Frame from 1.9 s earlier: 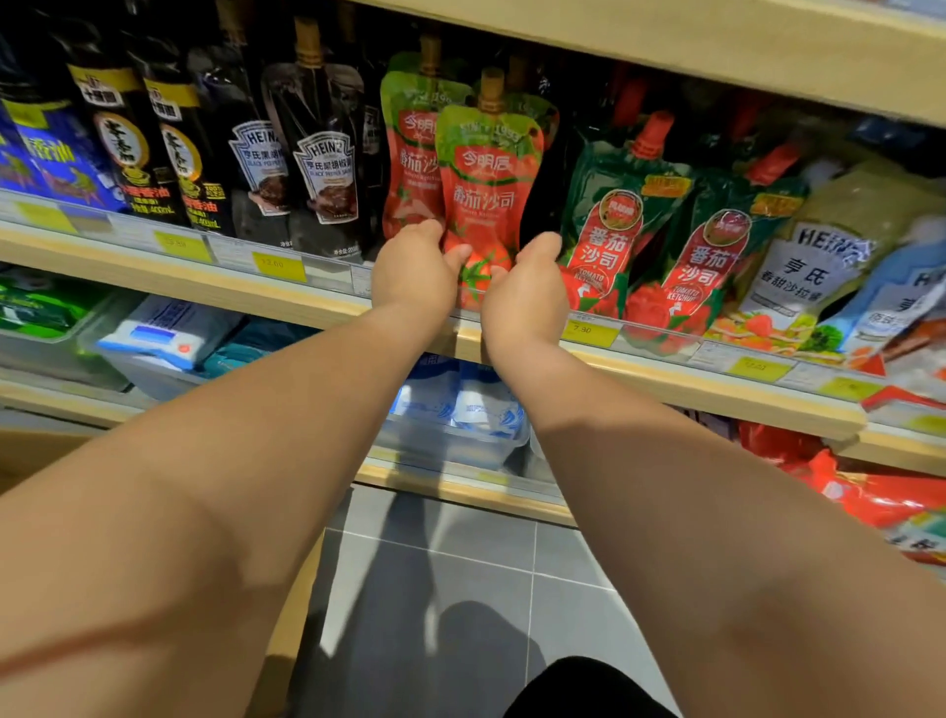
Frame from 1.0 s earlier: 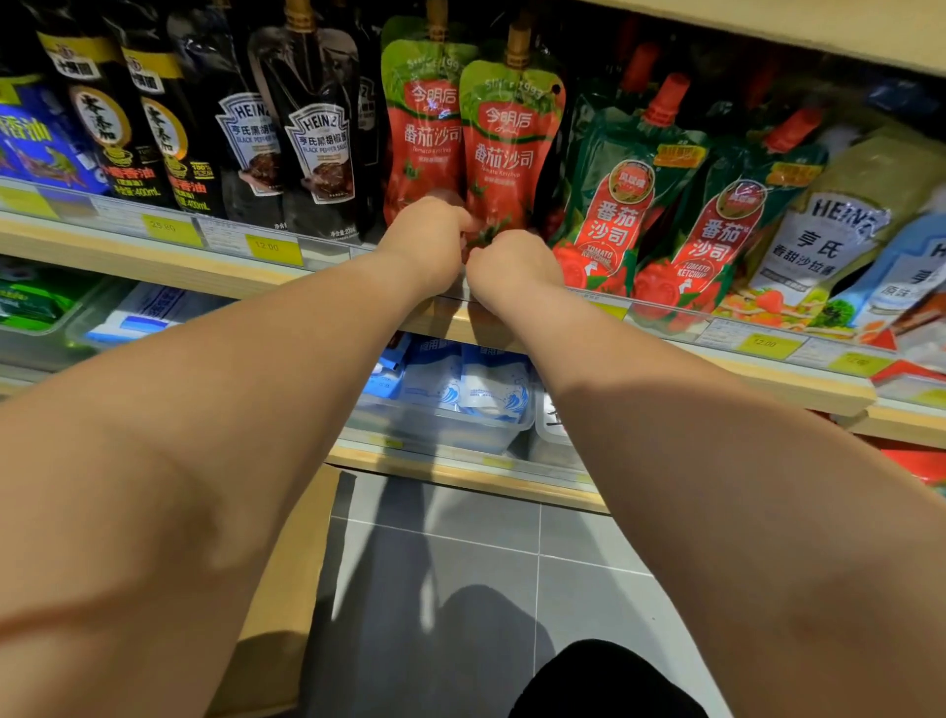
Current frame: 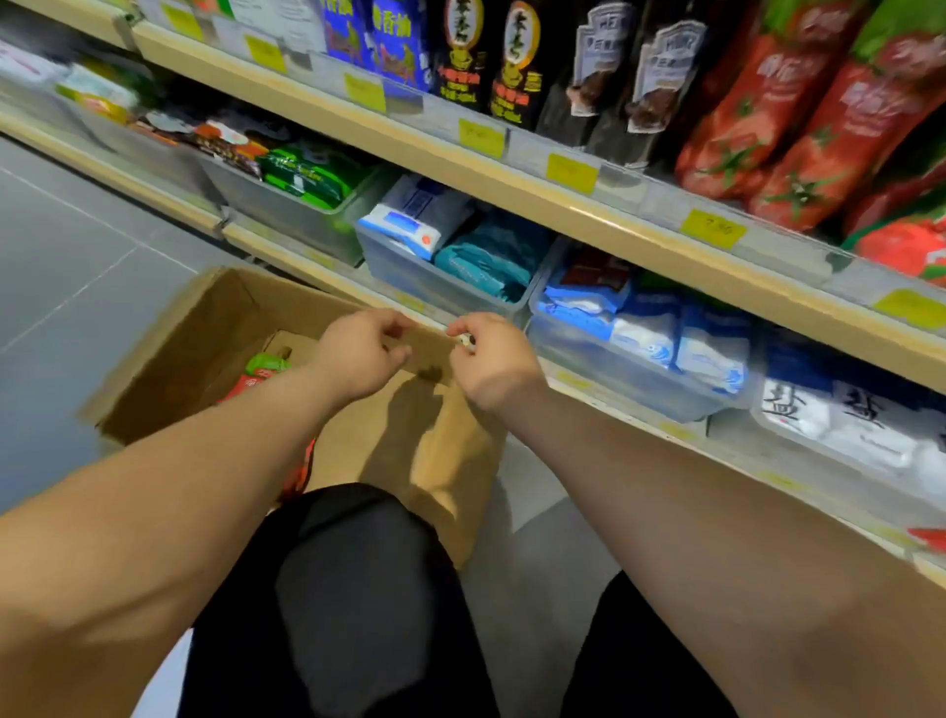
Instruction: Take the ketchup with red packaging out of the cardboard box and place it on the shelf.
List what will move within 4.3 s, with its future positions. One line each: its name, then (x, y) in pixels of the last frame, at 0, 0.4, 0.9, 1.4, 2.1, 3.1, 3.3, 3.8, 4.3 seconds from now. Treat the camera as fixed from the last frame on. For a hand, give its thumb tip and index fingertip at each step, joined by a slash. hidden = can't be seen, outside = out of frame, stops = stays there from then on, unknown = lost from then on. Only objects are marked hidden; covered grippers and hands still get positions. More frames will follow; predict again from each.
red ketchup pouch with green top: (299, 468) (299, 468) (299, 442) (295, 439) (360, 337) (803, 127) (800, 125) (776, 88) (771, 83)
left hand: (408, 348)/(410, 325) (273, 418)/(271, 410) (272, 442)/(264, 430) (281, 428)/(266, 435) (356, 375)/(347, 358) (778, 148)/(762, 123) (769, 146)/(762, 122) (729, 139)/(695, 108) (662, 189)/(656, 138)
right hand: (460, 344)/(446, 327) (320, 396)/(318, 393) (281, 468)/(287, 471) (270, 466)/(290, 459) (367, 405)/(377, 364) (810, 171)/(809, 133) (805, 177)/(799, 139) (769, 152)/(746, 200) (717, 200)/(736, 164)

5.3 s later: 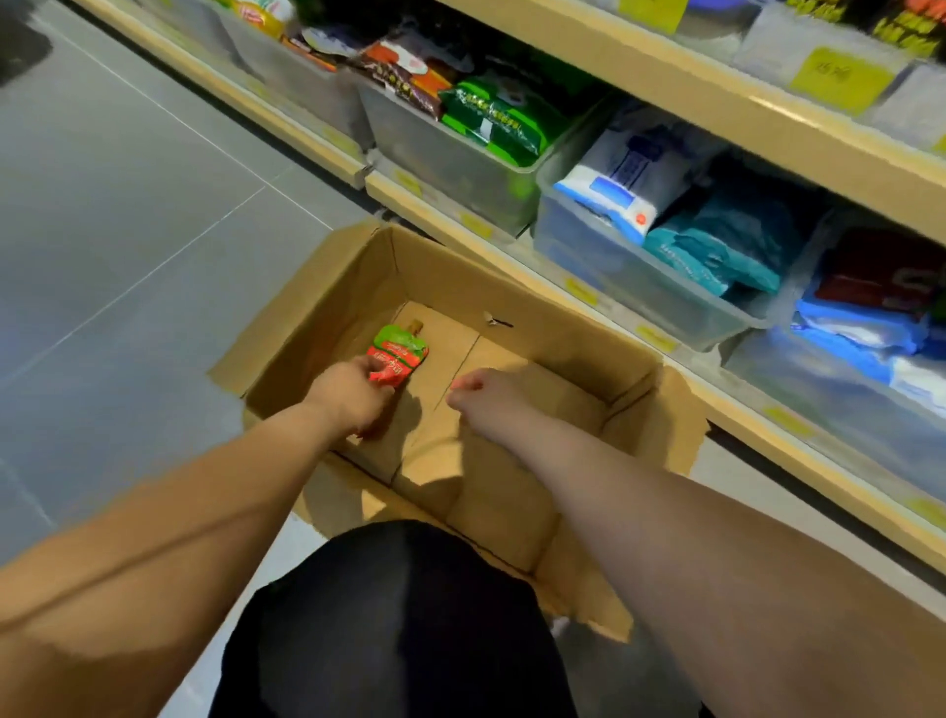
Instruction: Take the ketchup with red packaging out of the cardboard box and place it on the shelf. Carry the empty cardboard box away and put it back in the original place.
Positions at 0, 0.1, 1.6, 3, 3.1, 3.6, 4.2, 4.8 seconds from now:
red ketchup pouch with green top: (387, 366) (382, 367) (440, 371) outside outside outside outside outside
left hand: (389, 384)/(378, 364) (378, 385)/(368, 377) (441, 363)/(429, 399) outside outside outside outside outside
right hand: (447, 394)/(448, 391) (426, 401)/(431, 395) (444, 430)/(450, 405) outside outside outside outside outside

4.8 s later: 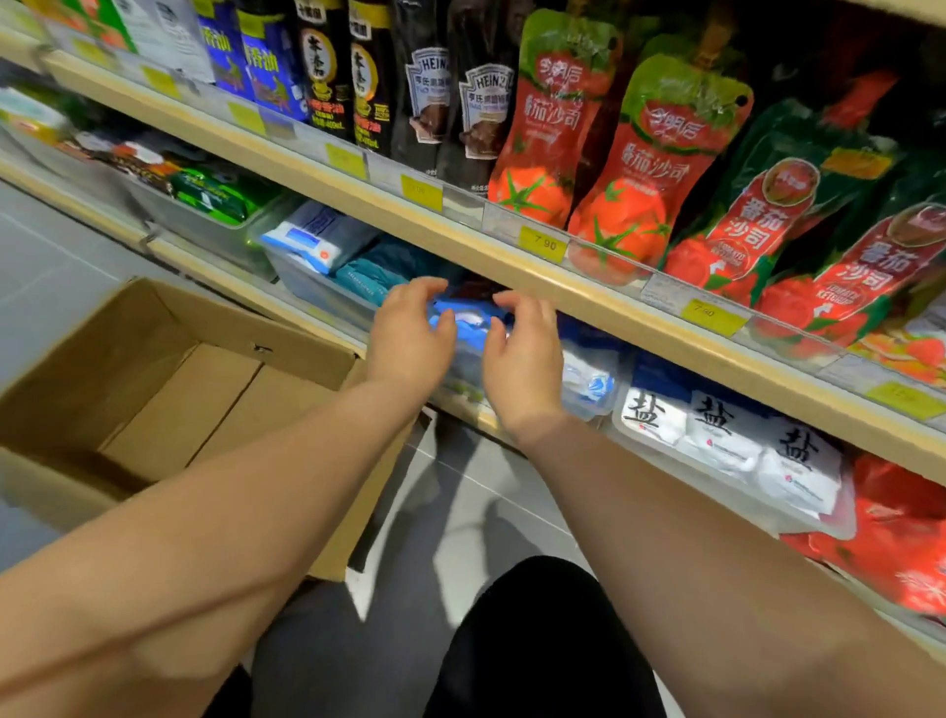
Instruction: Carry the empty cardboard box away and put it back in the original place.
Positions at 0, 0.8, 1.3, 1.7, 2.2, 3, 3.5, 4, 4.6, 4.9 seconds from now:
open brown cardboard box: (200, 422) (184, 439) (183, 442) (123, 439) outside hidden hidden outside outside outside
left hand: (449, 309)/(442, 280) (210, 512)/(105, 523) (147, 554)/(107, 537) (1, 555)/outside outside unknown
right hand: (498, 318)/(495, 296) (321, 387)/(350, 343) (349, 390)/(346, 365) (319, 386)/(306, 364) (181, 327)/(212, 302) unknown

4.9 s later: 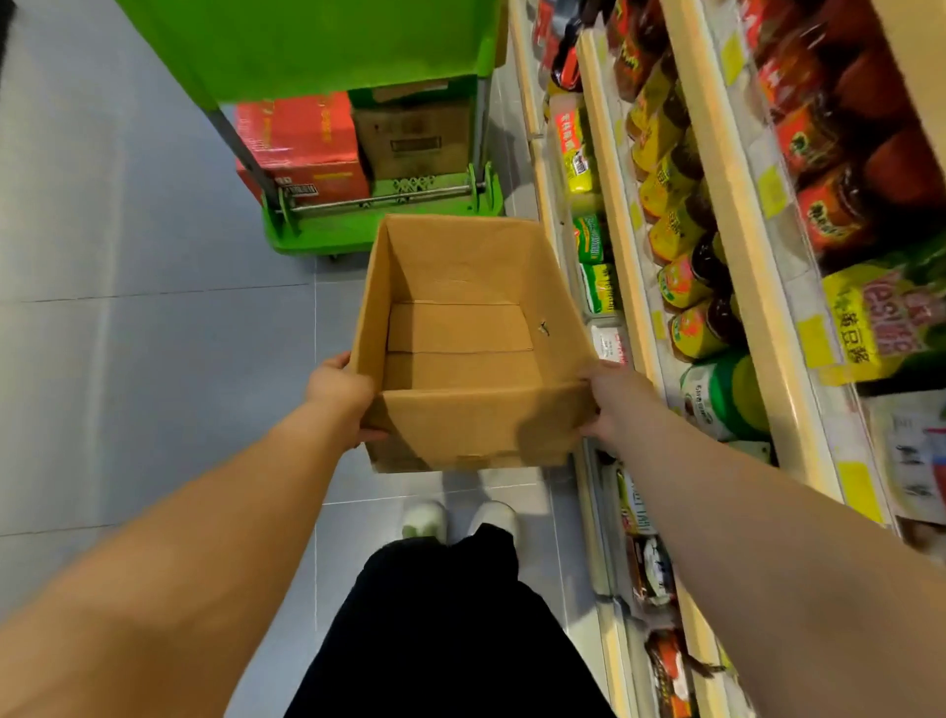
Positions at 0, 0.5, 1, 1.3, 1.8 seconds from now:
open brown cardboard box: (466, 343) (475, 295) (480, 338) (485, 361) (484, 347)
left hand: (371, 379)/(357, 356) (406, 359)/(401, 338) (415, 415)/(412, 383) (430, 436)/(430, 413) (441, 395)/(424, 378)
right hand: (579, 372)/(580, 361) (555, 346)/(548, 334) (571, 395)/(569, 386) (571, 403)/(572, 400) (545, 393)/(567, 384)

